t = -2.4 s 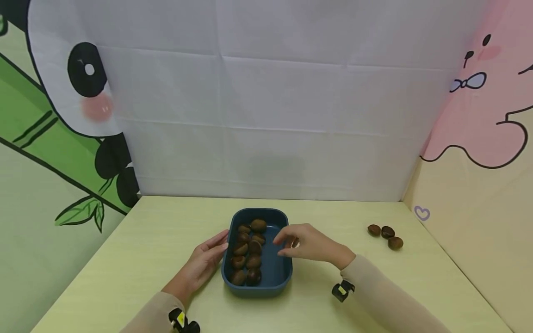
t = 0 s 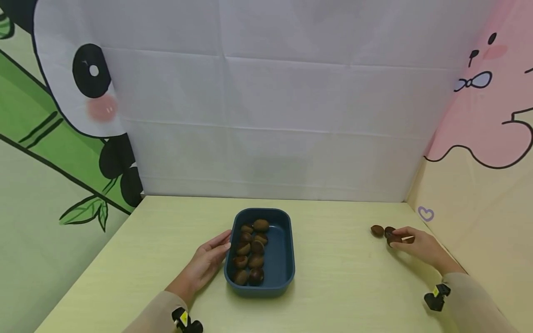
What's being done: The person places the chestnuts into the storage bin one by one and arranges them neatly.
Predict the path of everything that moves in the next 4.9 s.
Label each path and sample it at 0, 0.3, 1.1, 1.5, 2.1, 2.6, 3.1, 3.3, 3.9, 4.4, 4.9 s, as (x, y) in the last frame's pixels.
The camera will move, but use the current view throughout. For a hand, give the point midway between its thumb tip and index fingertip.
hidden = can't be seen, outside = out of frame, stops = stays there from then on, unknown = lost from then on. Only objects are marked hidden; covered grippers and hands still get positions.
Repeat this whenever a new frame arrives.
brown chestnut: (394, 240) (380, 233) (311, 227) (285, 227) (272, 243) stops
right hand: (382, 239) (369, 231) (302, 226) (276, 228) (263, 245) (262, 246) (265, 238) (274, 233) (327, 220) (372, 223) (382, 230)

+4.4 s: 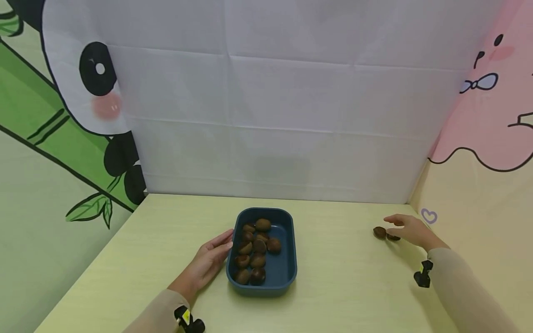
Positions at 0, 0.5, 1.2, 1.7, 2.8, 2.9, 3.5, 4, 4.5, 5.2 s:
dark brown chestnut: (393, 236) (393, 233) (390, 224) (363, 218) (277, 243) (274, 247) (273, 256) stops
right hand: (375, 224) (385, 231) (380, 223) (352, 218) (269, 244) (266, 248) (265, 257) (266, 257) (265, 248) (319, 221)

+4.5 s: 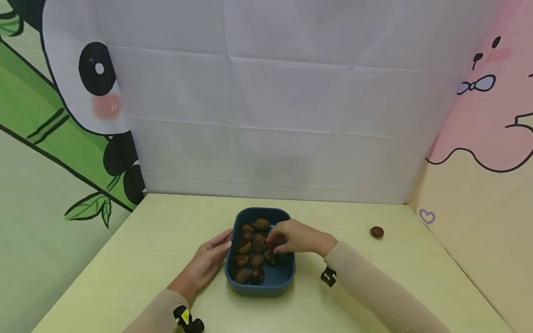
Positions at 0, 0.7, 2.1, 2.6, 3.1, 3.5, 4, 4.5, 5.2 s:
reddish-brown chestnut: (376, 232) hidden (372, 229) (339, 219) (302, 226) (282, 249) (271, 274) stops
right hand: (264, 247) (318, 221) (359, 227) (327, 218) (291, 227) (270, 250) (261, 273) (259, 274) (263, 263)

